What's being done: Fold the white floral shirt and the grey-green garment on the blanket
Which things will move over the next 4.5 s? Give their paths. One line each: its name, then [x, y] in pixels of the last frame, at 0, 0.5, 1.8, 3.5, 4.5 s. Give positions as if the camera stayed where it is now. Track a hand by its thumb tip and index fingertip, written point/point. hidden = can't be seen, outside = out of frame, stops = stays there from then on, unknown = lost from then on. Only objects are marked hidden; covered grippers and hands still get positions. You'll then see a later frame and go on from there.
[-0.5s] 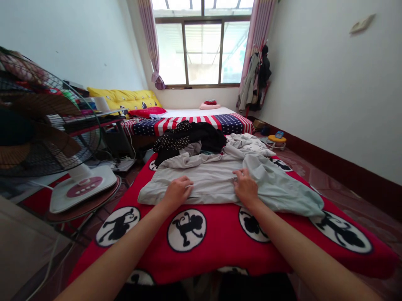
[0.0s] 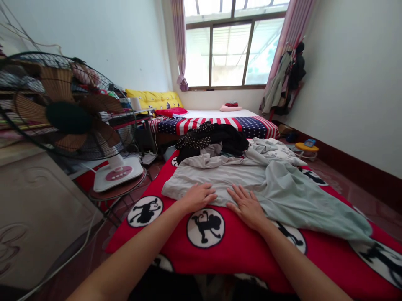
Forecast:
left hand: [216, 195]/[217, 192] [186, 188]/[189, 185] [227, 200]/[227, 187] [223, 191]/[226, 188] [227, 196]/[226, 185]

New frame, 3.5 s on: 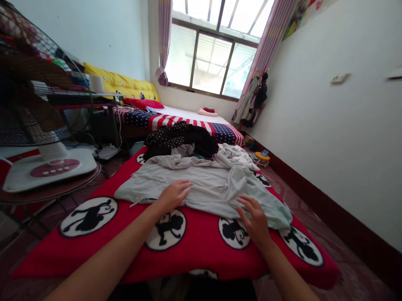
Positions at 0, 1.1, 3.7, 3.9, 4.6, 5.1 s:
left hand: [189, 191]/[192, 188] [192, 196]/[193, 185] [154, 174]/[148, 170] [147, 176]/[146, 169] [216, 181]/[211, 185] [218, 186]/[217, 187]
right hand: [237, 207]/[234, 203] [261, 161]/[260, 161] [255, 206]/[249, 201] [259, 209]/[252, 207] [231, 190]/[230, 192] [232, 191]/[230, 192]

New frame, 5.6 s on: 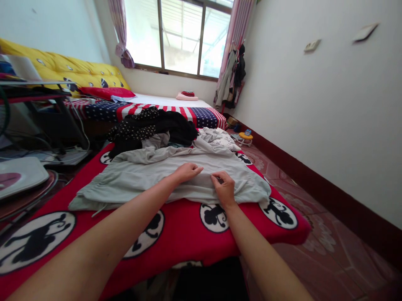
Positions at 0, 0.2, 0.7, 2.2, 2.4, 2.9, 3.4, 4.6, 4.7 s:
left hand: [204, 168]/[195, 177] [200, 167]/[192, 176] [195, 162]/[188, 173] [203, 191]/[201, 174] [201, 185]/[200, 183] [198, 183]/[194, 188] [196, 182]/[200, 182] [163, 189]/[169, 188] [147, 187]/[153, 186]
right hand: [213, 176]/[211, 177] [214, 175]/[212, 176] [214, 175]/[211, 176] [244, 185]/[241, 181] [249, 187]/[244, 184] [224, 181]/[222, 181] [222, 183]/[219, 183] [192, 194]/[193, 195] [189, 195]/[191, 198]

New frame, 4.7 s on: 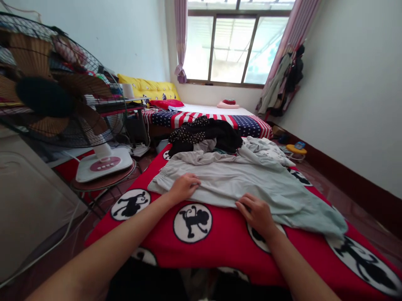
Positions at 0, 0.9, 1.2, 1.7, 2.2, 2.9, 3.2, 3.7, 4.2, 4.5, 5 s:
left hand: [198, 186]/[202, 186] [190, 181]/[186, 170] [192, 190]/[185, 171] [206, 180]/[207, 174] [204, 187]/[202, 174] [197, 184]/[199, 182] [179, 177]/[180, 170] [182, 166]/[181, 165] [197, 184]/[199, 180] [196, 198]/[203, 197] [196, 200]/[195, 203]
right hand: [237, 203]/[238, 207] [233, 176]/[231, 175] [240, 181]/[240, 176] [239, 181]/[239, 178] [240, 181]/[238, 179] [268, 194]/[263, 193] [288, 203]/[284, 201] [254, 183]/[256, 185] [246, 192]/[245, 189] [249, 210]/[246, 206] [249, 216]/[248, 215]

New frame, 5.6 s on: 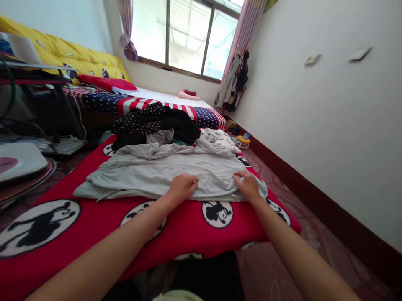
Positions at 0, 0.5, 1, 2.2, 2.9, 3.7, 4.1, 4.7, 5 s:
grey-green long-sleeved garment: [179, 172] [178, 172] [184, 172] [184, 179] [186, 191] [176, 189] [176, 189] [174, 191] [172, 196]
left hand: [196, 183]/[199, 183] [210, 191]/[209, 179] [210, 191]/[205, 173] [81, 203]/[115, 196] [147, 194]/[155, 185] [163, 175]/[168, 170] [163, 174]/[168, 170] [161, 173]/[167, 172] [161, 174]/[167, 173]
right hand: [235, 176]/[234, 176] [230, 177]/[230, 179] [214, 180]/[214, 173] [241, 202]/[222, 192] [214, 180]/[210, 180] [208, 133]/[212, 130] [203, 135]/[207, 134] [242, 137]/[240, 137] [233, 195]/[233, 197]

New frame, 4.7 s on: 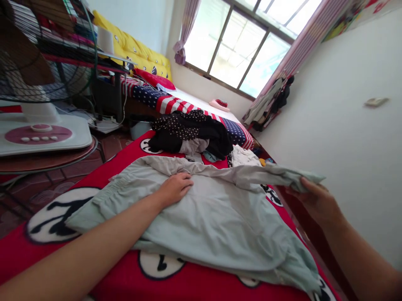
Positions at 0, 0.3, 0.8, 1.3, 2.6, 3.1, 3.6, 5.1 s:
grey-green long-sleeved garment: [201, 213] [198, 219] [201, 216] [196, 215] [195, 219] [185, 213] [182, 212] [208, 221]
left hand: [190, 187]/[194, 186] [190, 188]/[194, 188] [176, 176]/[191, 163] [165, 150]/[167, 149] [188, 187]/[193, 178] [248, 233]/[260, 220] [246, 212]/[238, 219] [169, 183]/[171, 169]
right hand: [300, 179]/[295, 178] [281, 254]/[272, 251] [239, 207]/[239, 198] [251, 206]/[243, 200] [276, 201]/[277, 205] [266, 197]/[269, 202] [268, 205]/[270, 204] unknown

